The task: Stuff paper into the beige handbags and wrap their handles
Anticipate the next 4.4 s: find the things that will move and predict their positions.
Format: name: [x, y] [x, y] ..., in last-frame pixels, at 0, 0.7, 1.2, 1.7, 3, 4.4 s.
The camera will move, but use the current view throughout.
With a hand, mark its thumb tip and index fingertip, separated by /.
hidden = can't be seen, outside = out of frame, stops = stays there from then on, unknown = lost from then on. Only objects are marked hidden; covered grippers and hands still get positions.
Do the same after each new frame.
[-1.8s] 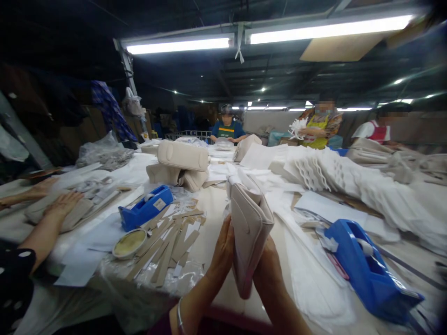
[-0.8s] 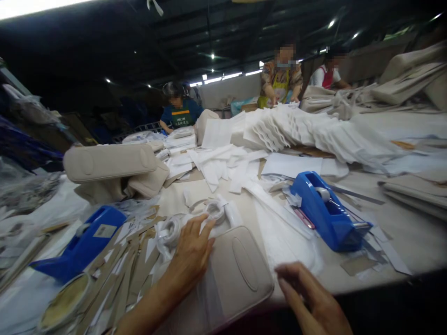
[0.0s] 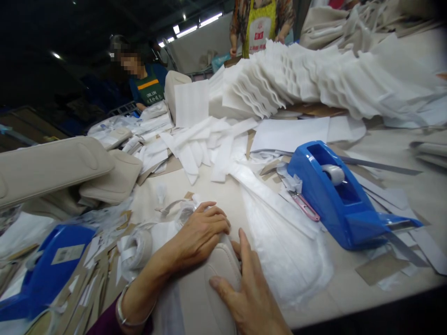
beige handbag with white band: [198, 296] [202, 279] [197, 263] hidden [194, 305] [189, 320]
white foam strip: [222, 160] [222, 160] [222, 160] [222, 170] [271, 306] [260, 286]
left hand: [220, 234]/[232, 240] [223, 244]/[221, 252] [223, 244]/[217, 249] [232, 227]/[221, 234] [216, 240]/[213, 249] [218, 252]/[221, 253]
right hand: [220, 276]/[240, 233] [221, 277]/[236, 226] [216, 252]/[219, 217] [220, 151]/[214, 146] [227, 272]/[217, 230] [225, 265]/[231, 263]

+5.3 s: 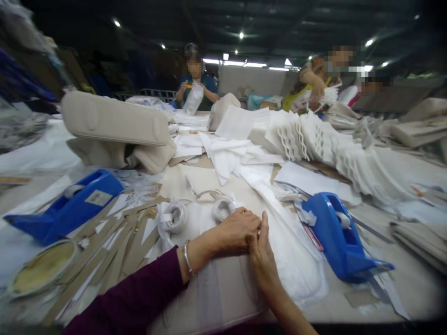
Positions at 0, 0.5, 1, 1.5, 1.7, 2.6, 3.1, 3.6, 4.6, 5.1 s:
beige handbag with white band: [213, 290] [209, 290] [229, 273] [227, 276] [229, 277] [229, 286] [209, 282] [199, 278] [209, 245] [208, 237]
left hand: [259, 237]/[260, 232] [170, 253]/[160, 240] [195, 255]/[181, 240] [178, 214]/[178, 209] [186, 209]/[185, 212] [181, 213]/[186, 212] [192, 261]/[187, 243] [182, 279]/[179, 251] unknown
right hand: [250, 230]/[264, 214] [243, 237]/[252, 217] [259, 234]/[263, 216] [196, 224]/[186, 223] [197, 226]/[192, 223] [193, 223]/[195, 231] [172, 235]/[161, 241] [166, 250]/[179, 254] [169, 246]/[180, 245] [165, 231]/[169, 237]

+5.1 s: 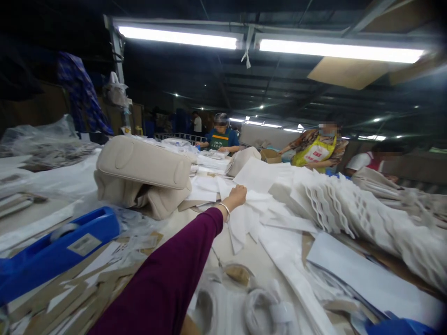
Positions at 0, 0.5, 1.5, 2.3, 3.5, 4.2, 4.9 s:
long white foam strip: [248, 196] [250, 196] outside outside outside hidden outside
left hand: [246, 197]/[246, 195] [236, 191]/[240, 190] outside outside outside outside outside
right hand: [140, 333]/outside outside outside outside outside stops

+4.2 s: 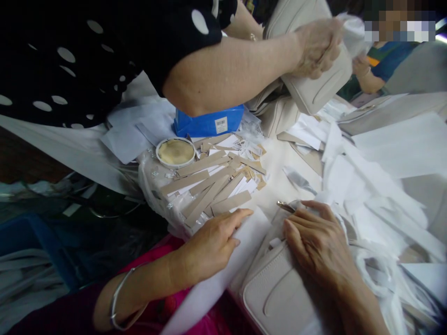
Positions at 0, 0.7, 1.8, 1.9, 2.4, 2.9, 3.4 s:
beige handbag with white band: [297, 290] [295, 303] [298, 301] [301, 304] [309, 316] [309, 317] [311, 320]
long white foam strip: [220, 274] [230, 271] [255, 248] [260, 243] [266, 238] [274, 234] [267, 227]
left hand: [236, 240]/[254, 214] [265, 227]/[280, 216] [245, 254]/[254, 263] [249, 254]/[255, 260] [265, 249]/[256, 251] [272, 256]/[263, 259] [285, 257]/[281, 232]
right hand: [286, 223]/[294, 246] [281, 223]/[282, 239] [281, 221]/[277, 228] [281, 224]/[285, 234] [284, 237]/[279, 233] [284, 239]/[299, 250] [275, 235]/[286, 250]

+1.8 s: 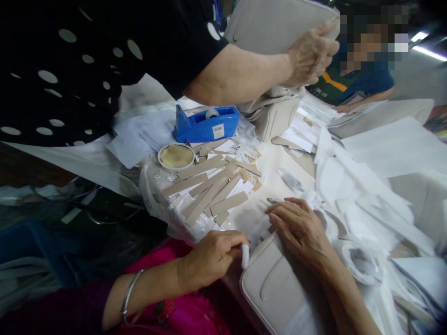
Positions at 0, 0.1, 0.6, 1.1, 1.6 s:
beige handbag with white band: [290, 288] [292, 290] [300, 300] stops
long white foam strip: [251, 244] [256, 239] [262, 234] [269, 230] [261, 223]
left hand: [242, 250]/[251, 258] [247, 249]/[252, 255] [261, 244]/[253, 247] [267, 251]/[259, 254] [278, 249]/[274, 228]
right hand: [274, 218]/[271, 224] [274, 219]/[279, 229] [276, 231]/[272, 228] [277, 232]/[290, 242] [268, 229]/[279, 243]

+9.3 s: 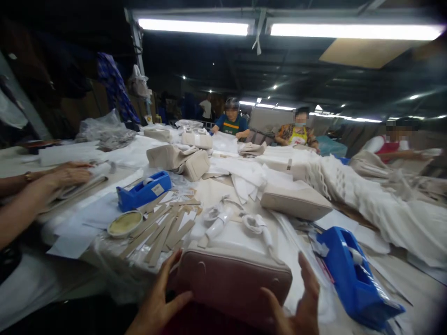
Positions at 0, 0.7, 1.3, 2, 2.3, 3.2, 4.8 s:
beige handbag with wrapped handles: [236, 265] [236, 265] [237, 255] [235, 256] [236, 255] [237, 253] [234, 251]
left hand: [185, 290]/[176, 254] [189, 228]/[193, 220] [208, 212]/[210, 202] [215, 210]/[217, 203] [216, 208]/[216, 201] [209, 212]/[212, 208] unknown
right hand: [266, 284]/[298, 262] [284, 249]/[278, 242] [264, 231]/[259, 218] [261, 226]/[254, 222] [255, 217]/[252, 213] [256, 212]/[260, 214] [263, 243]/[257, 235]

